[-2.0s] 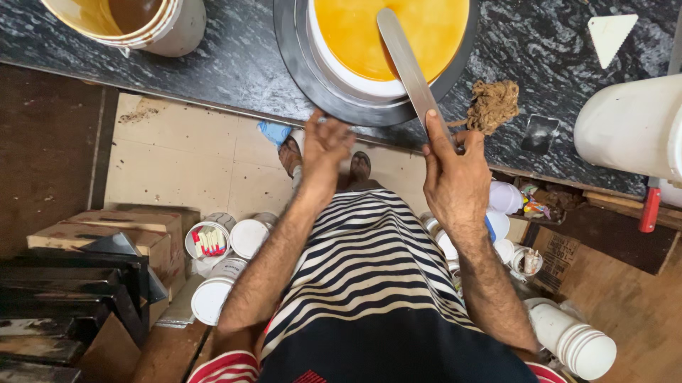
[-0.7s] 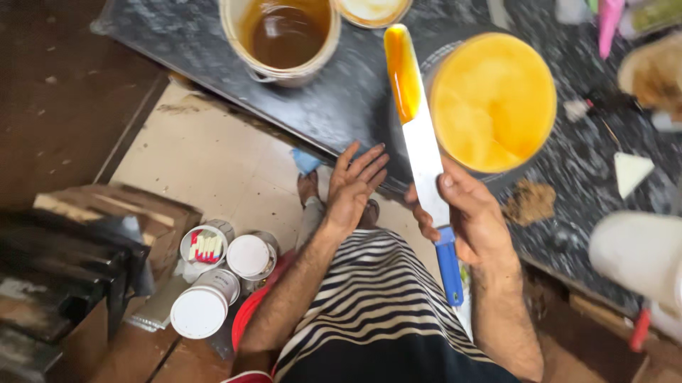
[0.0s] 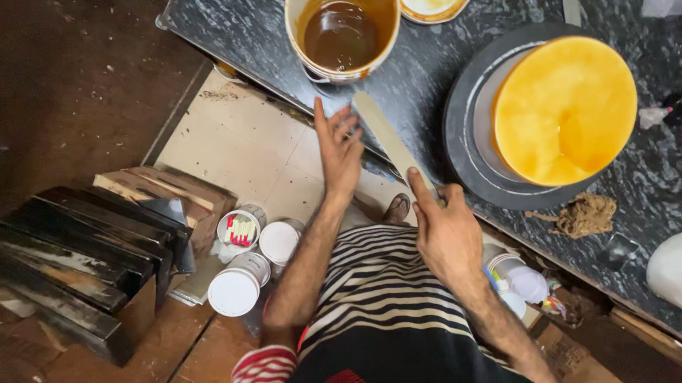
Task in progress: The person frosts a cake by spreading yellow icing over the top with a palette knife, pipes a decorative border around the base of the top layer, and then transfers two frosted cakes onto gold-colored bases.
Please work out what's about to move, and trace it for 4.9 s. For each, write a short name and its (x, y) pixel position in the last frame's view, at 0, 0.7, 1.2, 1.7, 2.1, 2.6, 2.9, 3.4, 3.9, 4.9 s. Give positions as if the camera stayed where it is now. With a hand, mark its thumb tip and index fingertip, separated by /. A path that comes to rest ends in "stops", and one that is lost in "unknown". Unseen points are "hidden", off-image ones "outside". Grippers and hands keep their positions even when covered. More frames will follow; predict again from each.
blue-handled palette knife: (410, 170) (599, 194) (658, 219) (659, 231) (653, 228) (669, 248) (671, 249) (639, 203) (597, 173) (553, 182)
round yellow-glazed cake: (559, 112) (559, 112) (559, 112) (559, 112) (559, 112) (559, 112) (559, 112) (559, 112) (551, 119) (544, 127)
left hand: (357, 144)/(318, 104) (404, 66)/(376, 56) (336, 102)/(338, 51) (341, 77)/(386, 48) (316, 97)/(351, 69) (365, 130)/(366, 67) (359, 113)/(347, 50) (425, 173)/(409, 134) (427, 172)/(412, 125) (448, 203)/(432, 162)
right hand: (417, 208)/(411, 171) (578, 268)/(607, 228) (629, 274)/(671, 236) (629, 281)/(668, 249) (623, 280)/(662, 250) (645, 290)/outside (665, 308)/(674, 269) (627, 258)/(663, 232) (601, 215)/(629, 191) (562, 232)/(580, 206)

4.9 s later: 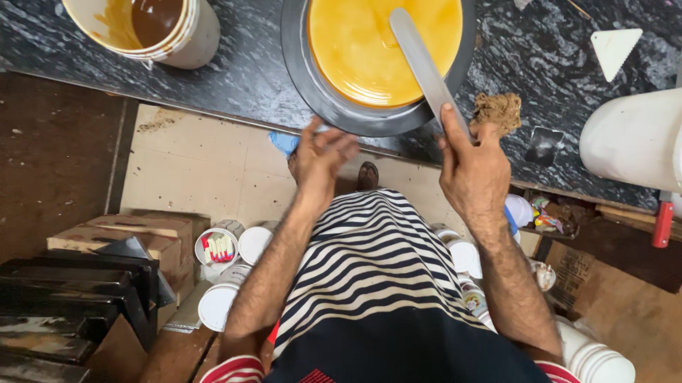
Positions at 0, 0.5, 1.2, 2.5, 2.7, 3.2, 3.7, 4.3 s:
blue-handled palette knife: (439, 98) (428, 105) (408, 103) outside outside (551, 113) (601, 52) (601, 52)
round yellow-glazed cake: (385, 40) (393, 38) (382, 40) (396, 27) (396, 27) (396, 27) (396, 27) (396, 43)
dark grey cake turntable: (377, 49) (378, 48) (377, 49) (387, 41) (387, 41) (387, 41) (387, 41) (389, 63)
white triangular icing comb: (614, 49) (614, 49) (614, 49) (614, 49) (614, 49) (614, 49) (621, 53) (575, 70)
left hand: (342, 153)/(320, 118) (313, 139)/(290, 103) (335, 163)/(317, 119) outside outside (198, 140)/(177, 68) (339, 181)/(321, 145) (354, 166)/(341, 132)
right hand: (443, 143)/(446, 111) (437, 149)/(441, 115) (426, 149)/(427, 114) (281, 166)/(261, 124) (331, 159)/(329, 108) (495, 139)/(498, 134) (602, 60)/(660, 69) (603, 78)/(614, 73)

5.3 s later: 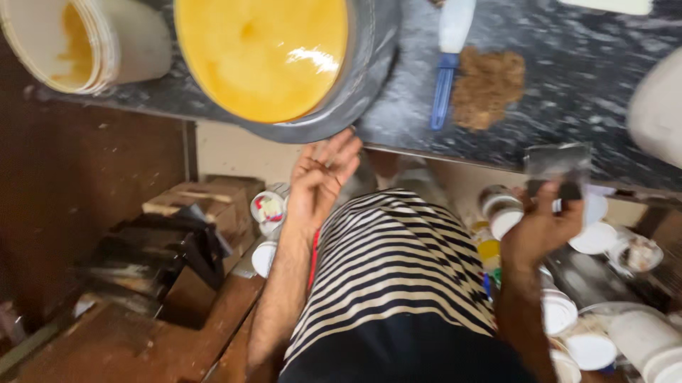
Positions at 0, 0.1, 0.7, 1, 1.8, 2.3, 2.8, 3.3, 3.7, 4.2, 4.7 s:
round yellow-glazed cake: (263, 40) (263, 44) (270, 55) (265, 52) (253, 52) (257, 53) (264, 48) (258, 43) (249, 51) (253, 55) (262, 51)
dark grey cake turntable: (288, 51) (288, 53) (287, 68) (285, 68) (281, 67) (287, 68) stops
small dark rectangular scraper: (557, 172) (545, 132) (381, 63) (371, 64) (359, 61) (360, 66) (360, 68) (352, 73) (346, 79) (349, 85) (351, 82)
left hand: (335, 177)/(337, 130) (297, 167)/(285, 122) (289, 171)/(273, 127) (304, 182)/(298, 139) (275, 166)/(257, 128) (297, 173)/(286, 132) (318, 180)/(312, 137) (330, 187)/(327, 141) (286, 167)/(265, 130) (298, 168)/(279, 128) (342, 192)/(339, 142)
right hand: (548, 180)/(559, 171) (545, 151)/(547, 137) (401, 97)/(392, 61) (392, 100)/(383, 63) (384, 97)/(372, 59) (389, 103)/(376, 65) (386, 103)/(375, 68) (379, 107)/(368, 73) (375, 112)/(361, 80) (376, 120)/(365, 88) (373, 120)/(364, 86)

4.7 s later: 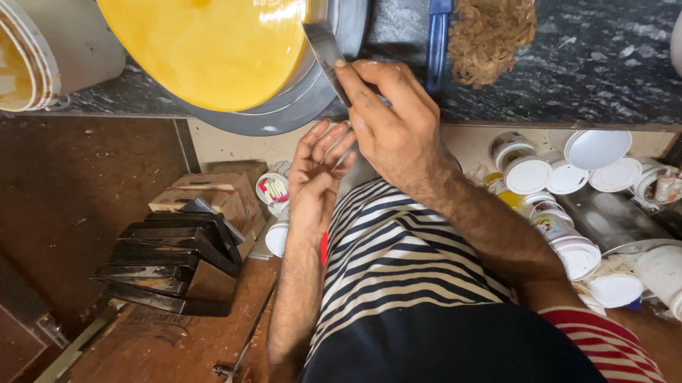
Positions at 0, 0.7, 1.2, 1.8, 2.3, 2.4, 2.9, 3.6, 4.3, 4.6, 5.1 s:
round yellow-glazed cake: (205, 36) (198, 11) outside stops
dark grey cake turntable: (245, 46) (242, 20) outside stops
small dark rectangular scraper: (325, 55) (440, 137) (520, 144) (308, 146) (195, 147) (228, 146) (395, 140) (540, 63) stops
dark chocolate piping bag: hidden hidden outside outside outside outside outside outside outside outside (591, 67)
left hand: (337, 179)/(327, 123) (327, 151)/(293, 100) (506, 57)/outside (187, 146)/(179, 133) (78, 106)/outside (89, 107)/outside (131, 84)/(25, 48) (412, 164)/(421, 127) (488, 93)/(479, 64) (344, 116)/(334, 91) (345, 207)/(348, 144)
right hand: (358, 99)/(339, 61) (460, 160)/(451, 141) (514, 181)/(522, 144) (77, 137)/(8, 129) (207, 176)/(176, 161) (247, 183)/(221, 164) (398, 149)/(400, 120) (589, 15)/outside outside outside outside/(681, 26)

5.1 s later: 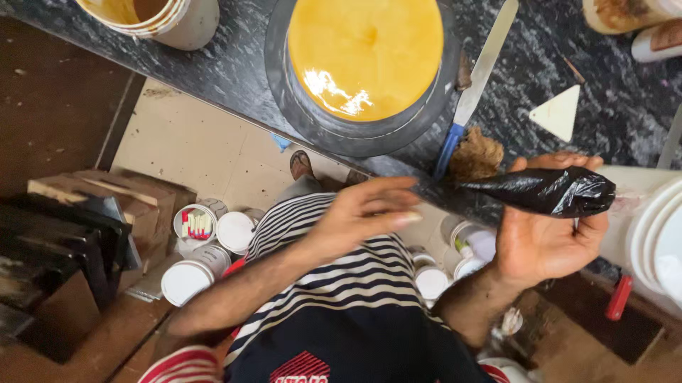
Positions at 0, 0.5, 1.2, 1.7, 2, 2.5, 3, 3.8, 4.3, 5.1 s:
round yellow-glazed cake: (365, 48) (365, 48) (365, 48) (360, 58) (351, 44) (363, 45) (365, 53) (358, 53) (366, 50) (368, 57)
dark grey cake turntable: (362, 66) (362, 66) (362, 66) (356, 82) (350, 73) (355, 74) (354, 78) stops
dark chocolate piping bag: (549, 191) (451, 218) (490, 180) (473, 162) (473, 158) (478, 154) (482, 159) (478, 155) (479, 153) (483, 158)
left hand: (402, 222)/(411, 183) (356, 202)/(366, 204) (290, 166)/(282, 166) (301, 175)/(304, 140) (241, 130)/(235, 89) (254, 139)/(251, 105) (261, 142)/(259, 107) (269, 151)/(268, 114) (276, 155)/(275, 118) (279, 155)/(278, 119)
right hand: (598, 211)/(595, 182) (496, 265)/(498, 206) (582, 213)/(546, 188) (551, 160)/(529, 164) (548, 154)/(531, 164) (558, 147)/(542, 155) (562, 152)/(545, 162) (560, 147)/(546, 159) (560, 146)/(546, 158) (568, 152)/(552, 165)

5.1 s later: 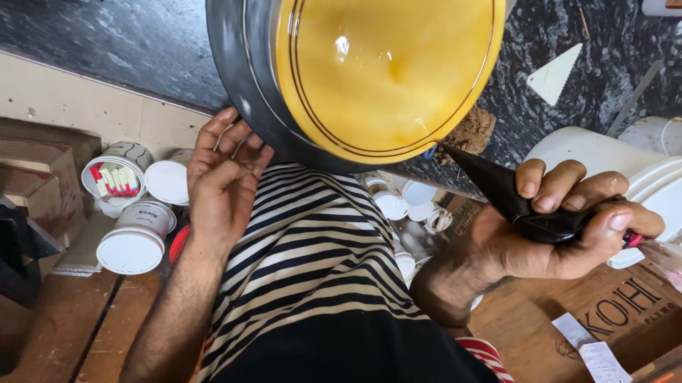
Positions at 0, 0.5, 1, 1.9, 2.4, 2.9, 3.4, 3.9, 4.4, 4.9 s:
round yellow-glazed cake: (389, 62) (377, 63) (375, 31) (391, 34) stops
dark grey cake turntable: (350, 70) (346, 71) (360, 40) (365, 36) stops
dark chocolate piping bag: (518, 198) (512, 195) (597, 133) outside stops
thin wooden toothpick: (584, 22) (584, 22) (584, 22) hidden hidden hidden hidden (482, 161) (384, 212) (432, 112)
left hand: (243, 166)/(230, 111) (243, 170)/(231, 114) (261, 178)/(244, 102) (252, 187)/(243, 156) (357, 186)/(366, 165) (435, 211)/(435, 186) (329, 191)/(321, 167) (315, 166)/(289, 124) (372, 223)/(377, 225) (328, 153)/(322, 127)
right hand: (623, 218)/(598, 223) (617, 210)/(593, 216) (658, 133)/(619, 118) (611, 27)/outside (478, 291)/(492, 277) (461, 212)/(461, 205) outside (502, 172)/(501, 164) (397, 214)/(395, 207) (449, 119)/(449, 117)

